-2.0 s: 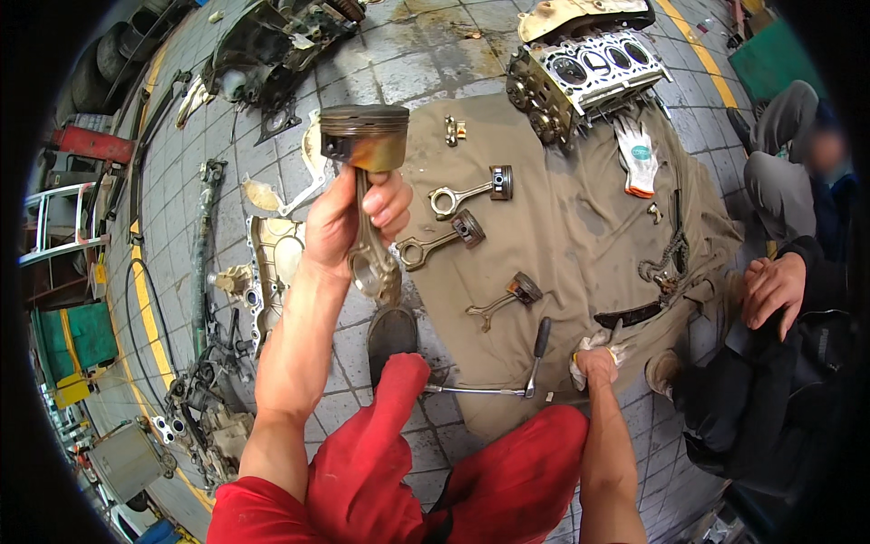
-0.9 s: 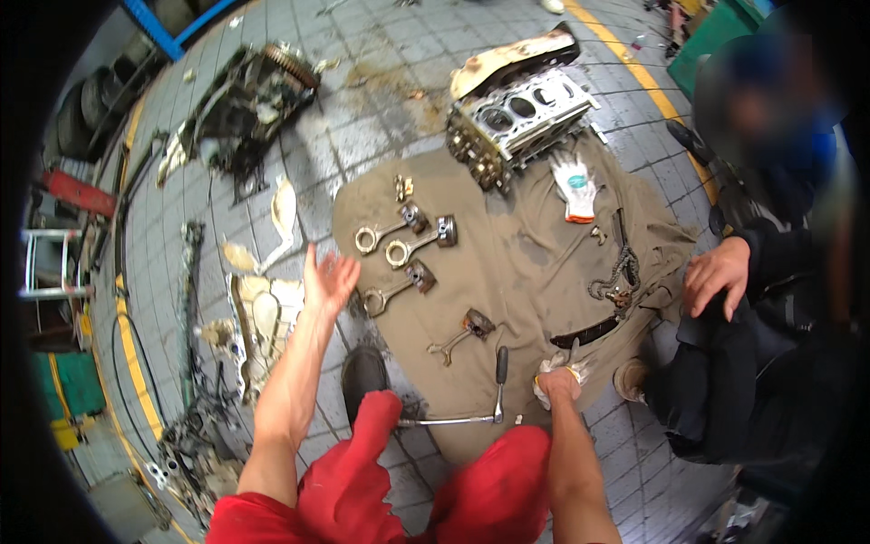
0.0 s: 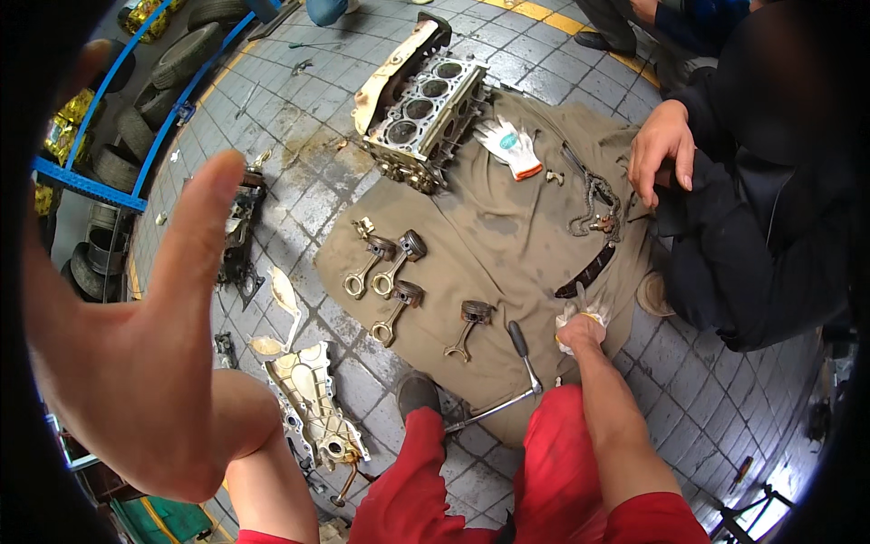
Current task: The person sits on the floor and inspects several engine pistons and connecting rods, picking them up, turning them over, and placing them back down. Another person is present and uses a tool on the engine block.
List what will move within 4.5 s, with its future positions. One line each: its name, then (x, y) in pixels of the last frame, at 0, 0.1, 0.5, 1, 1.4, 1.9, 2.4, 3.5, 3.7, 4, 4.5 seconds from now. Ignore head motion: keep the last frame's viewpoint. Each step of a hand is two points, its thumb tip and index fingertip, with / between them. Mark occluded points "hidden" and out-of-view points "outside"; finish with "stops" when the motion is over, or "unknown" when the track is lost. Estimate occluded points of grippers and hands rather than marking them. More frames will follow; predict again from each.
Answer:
dirty white work gloves with yellow cuffs: (582, 324) (582, 323) (582, 325) (581, 325) (574, 318) (581, 324) (552, 399) (569, 329) (561, 331) (561, 334) (541, 327)
left hand: (166, 245)/(109, 172) (191, 233)/(134, 144) (416, 245)/(399, 199) (441, 330)/(427, 299) (355, 449)/(351, 449) (499, 532)/(465, 515) (515, 396)/(506, 380) (536, 314)/(525, 281) (359, 267)/(381, 259) unknown
right hand: (566, 332)/(575, 330) (565, 335)/(574, 332) (565, 334)/(576, 330) (566, 333)/(574, 330) (563, 322)/(572, 319) (554, 344)/(560, 342) (559, 397)/(533, 409) (567, 329)/(560, 325) (548, 326)/(542, 329) (554, 328)/(549, 332) (542, 324)/(537, 324)

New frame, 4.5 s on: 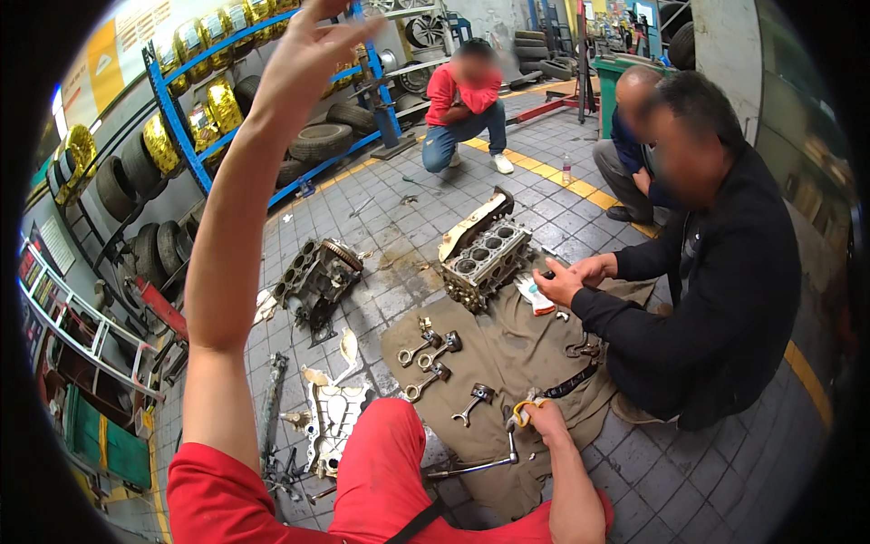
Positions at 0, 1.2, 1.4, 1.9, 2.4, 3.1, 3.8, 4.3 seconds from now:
dirty white work gloves with yellow cuffs: (527, 409) (541, 438) (539, 437) (543, 413) (537, 418) (532, 419) stops
left hand: (367, 23)/(365, 2) (529, 441)/(552, 414) (531, 443)/(538, 430) (538, 416)/(527, 410) (533, 417)/(536, 406) (527, 417)/(534, 407) (527, 417)/(533, 407) (525, 417)/(525, 408)
right hand: (528, 406)/(525, 408) (533, 436)/(535, 437) (537, 439)/(538, 440) (540, 419)/(546, 406) (538, 422)/(543, 416) stops

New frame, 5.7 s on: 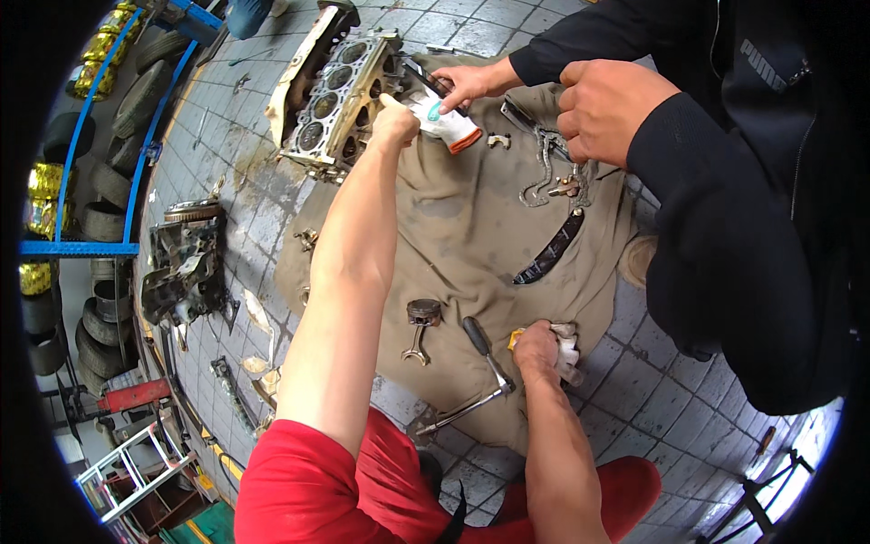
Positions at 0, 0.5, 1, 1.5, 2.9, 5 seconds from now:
dirty white work gloves with yellow cuffs: (560, 350) (559, 349) (560, 348) (560, 350) (568, 334) (501, 284)
left hand: (411, 123)/(379, 98) (412, 157)/(359, 149) (427, 173)/(386, 159) (439, 198)/(408, 174) (507, 380)/(516, 356) (313, 162)/(321, 129)
right hand: (519, 335)/(541, 331) (517, 337)/(539, 332) (522, 334)/(542, 330) (520, 334)/(539, 329) (526, 330)/(547, 322) (461, 278)/(485, 272)

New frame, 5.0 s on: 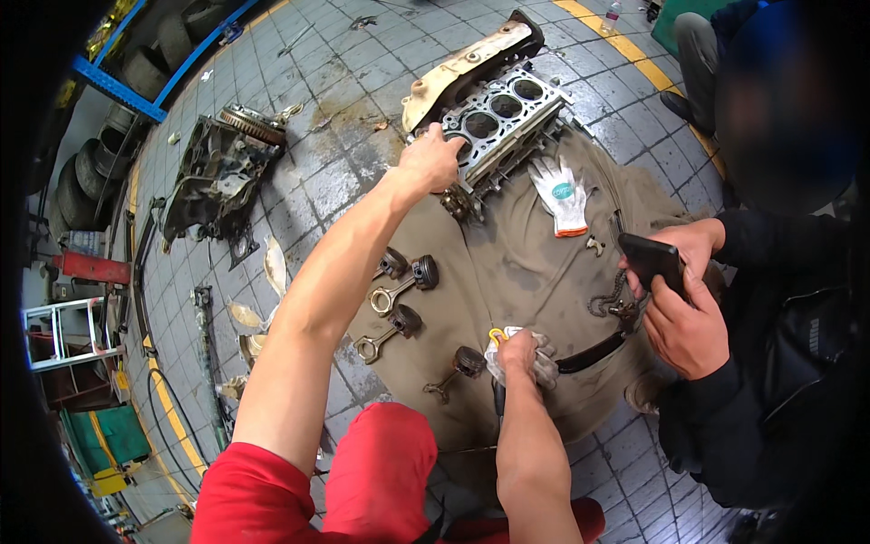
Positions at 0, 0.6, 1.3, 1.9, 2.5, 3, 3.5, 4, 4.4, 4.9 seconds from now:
dirty white work gloves with yellow cuffs: (527, 355) (528, 356) (523, 336) (539, 454) (541, 439) (540, 436) (541, 430) (538, 426) (541, 431) (543, 441)
left hand: (439, 167)/(460, 138) (524, 233)/(538, 205) (498, 413)/(506, 394) (519, 421)/(531, 404) (507, 433)/(522, 413) (507, 435)/(524, 415) (500, 414)/(515, 405) (500, 417)/(521, 403) (501, 422)/(517, 411) (513, 442)/(526, 421)
right hand: (497, 334)/(517, 337) (496, 338)/(516, 339) (520, 331)/(529, 331) (523, 477)/(544, 469) (459, 467)/(478, 454) (461, 469)/(482, 450) (461, 460)/(464, 449) (452, 438)/(457, 420) (462, 454)/(464, 442) (467, 472)/(482, 461)

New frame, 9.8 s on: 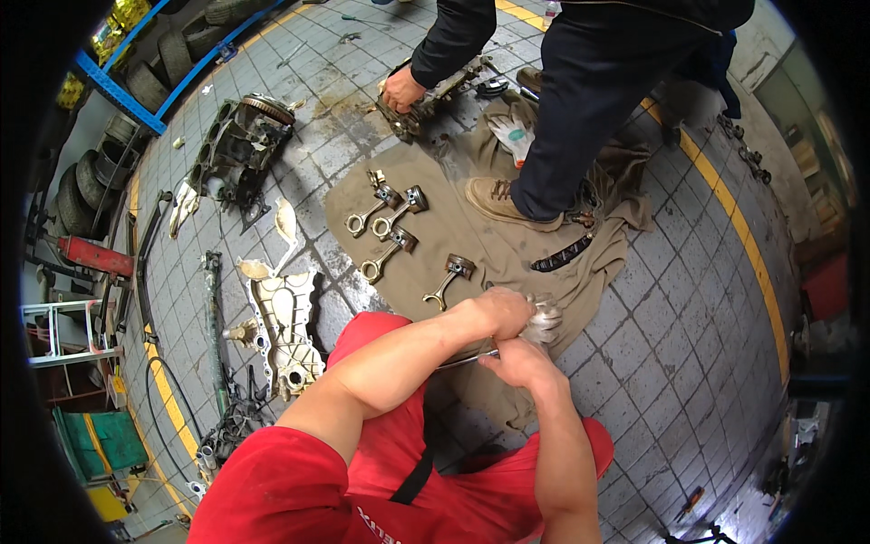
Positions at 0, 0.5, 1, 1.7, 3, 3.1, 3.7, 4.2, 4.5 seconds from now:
left hand: (513, 327)/(521, 318) (513, 326)/(518, 319) (511, 329)/(517, 321) (530, 332)/(537, 326) stops
right hand: (483, 360)/(499, 346) (486, 361)/(497, 341) (486, 361)/(500, 344) (510, 362)/(519, 352) (509, 361)/(521, 352) stops

